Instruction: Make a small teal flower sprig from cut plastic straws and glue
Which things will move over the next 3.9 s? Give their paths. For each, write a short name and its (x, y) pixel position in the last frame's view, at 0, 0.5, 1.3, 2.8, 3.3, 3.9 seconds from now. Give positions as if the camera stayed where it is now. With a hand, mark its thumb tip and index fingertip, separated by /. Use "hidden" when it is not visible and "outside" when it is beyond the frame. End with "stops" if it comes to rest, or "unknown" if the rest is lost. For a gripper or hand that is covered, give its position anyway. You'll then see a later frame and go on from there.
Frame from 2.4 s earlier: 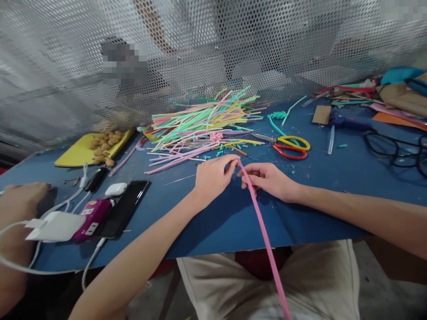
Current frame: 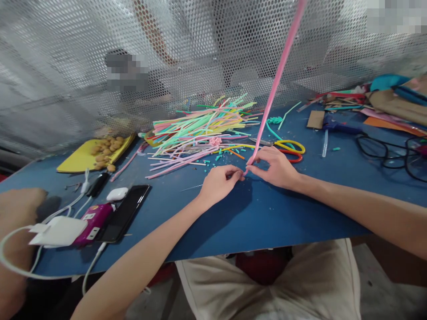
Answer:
long pink plastic straw: (276, 85) (323, 87) (331, 99) (331, 161) (332, 145) (333, 120)
thin metal wire: (200, 185) (199, 176) (198, 175) (200, 180) stops
left hand: (241, 173)/(244, 177) (238, 173)/(239, 173) (240, 171)/(237, 172) (238, 171)/(241, 176) (240, 171)/(241, 177) (239, 171)/(244, 171)

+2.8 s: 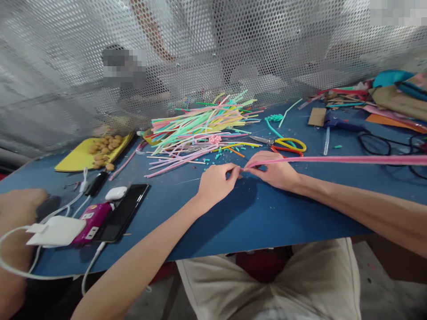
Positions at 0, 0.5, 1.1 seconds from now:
long pink plastic straw: (334, 159) (335, 143) (336, 117)

